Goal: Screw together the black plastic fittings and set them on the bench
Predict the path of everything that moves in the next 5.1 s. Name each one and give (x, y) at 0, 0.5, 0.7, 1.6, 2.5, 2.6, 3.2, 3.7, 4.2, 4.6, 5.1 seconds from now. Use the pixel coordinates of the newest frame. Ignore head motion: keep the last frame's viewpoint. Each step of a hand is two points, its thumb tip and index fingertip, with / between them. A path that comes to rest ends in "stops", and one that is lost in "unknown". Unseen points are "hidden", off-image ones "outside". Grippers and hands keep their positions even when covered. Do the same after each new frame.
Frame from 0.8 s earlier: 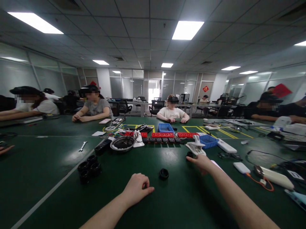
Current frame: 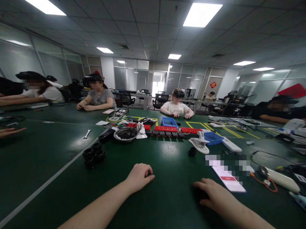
black plastic ring nut: (189, 151) (200, 144) (198, 143) (183, 151) stops
black plastic fitting with nut: (97, 149) (97, 149) (97, 149) (97, 149) (97, 149) (98, 151) (125, 162) (156, 173) (155, 173) (158, 172) (160, 175)
left hand: (155, 176)/(152, 176) (155, 176)/(152, 176) (155, 175)/(152, 175) (155, 175)/(152, 176) (103, 144)/(94, 144) (103, 147)/(94, 145) (127, 150)/(124, 147) (156, 182)/(159, 170) (157, 182)/(158, 170) (160, 180)/(158, 170) (161, 183)/(159, 172)
right hand: (203, 199)/(194, 187) (197, 141)/(201, 138) (195, 145)/(199, 139) (182, 154)/(186, 142) (192, 150)/(190, 151) (192, 150)/(190, 150) (194, 149)/(192, 149) (169, 182)/(164, 175) (158, 185)/(159, 177) (157, 183)/(158, 170) (159, 186)/(162, 177)

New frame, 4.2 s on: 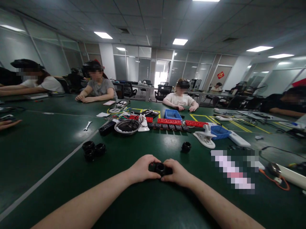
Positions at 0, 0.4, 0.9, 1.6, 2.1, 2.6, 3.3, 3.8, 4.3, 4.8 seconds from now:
black plastic fitting with nut: (158, 169) (162, 168) (164, 171) stops
right hand: (161, 181)/(162, 172) (160, 179)/(161, 165) (163, 182)/(166, 173) (165, 187)/(164, 174) (164, 186)/(161, 169) (164, 185)/(165, 173) (167, 183)/(165, 173) (158, 181)/(165, 169) (168, 184)/(164, 172) (163, 184)/(161, 166)

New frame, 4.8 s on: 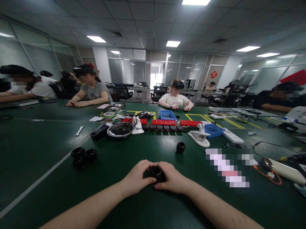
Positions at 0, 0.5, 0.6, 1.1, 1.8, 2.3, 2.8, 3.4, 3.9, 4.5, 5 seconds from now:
left hand: (155, 180)/(157, 169) (155, 180)/(155, 169) (155, 178)/(153, 169) (154, 181)/(158, 169) (155, 179)/(154, 161) (156, 178)/(153, 168) (155, 179)/(157, 167) (156, 178)/(154, 169) (156, 181)/(156, 170) (158, 179)/(154, 165) (156, 177)/(154, 167)
right hand: (156, 188)/(154, 169) (156, 184)/(159, 174) (154, 181)/(160, 173) (160, 185)/(156, 174) (160, 185)/(154, 164) (156, 182)/(155, 170) (159, 184)/(153, 167) (153, 184)/(159, 170) (157, 186)/(158, 174) (158, 186)/(154, 167) (155, 179)/(160, 171)

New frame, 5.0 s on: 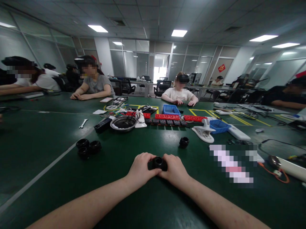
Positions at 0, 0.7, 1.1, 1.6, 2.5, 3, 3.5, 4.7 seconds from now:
right hand: (158, 171)/(163, 164) (160, 177)/(161, 167) (156, 178)/(159, 161) (159, 176)/(162, 167) (158, 175)/(162, 166) (162, 179)/(157, 164) (156, 175)/(162, 164) (162, 179)/(160, 168)

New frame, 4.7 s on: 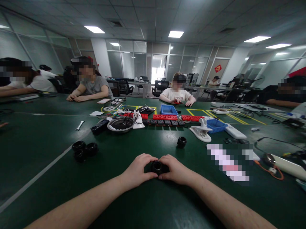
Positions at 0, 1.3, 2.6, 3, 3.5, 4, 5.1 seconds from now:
left hand: (157, 176)/(159, 162) (157, 174)/(157, 163) (156, 173)/(155, 163) (156, 177)/(154, 155) (157, 173)/(157, 163) stops
right hand: (160, 179)/(158, 168) (156, 182)/(155, 163) (155, 176)/(161, 167) (162, 185)/(162, 157) (157, 178)/(159, 169) (158, 182)/(156, 167) (160, 181)/(157, 167)

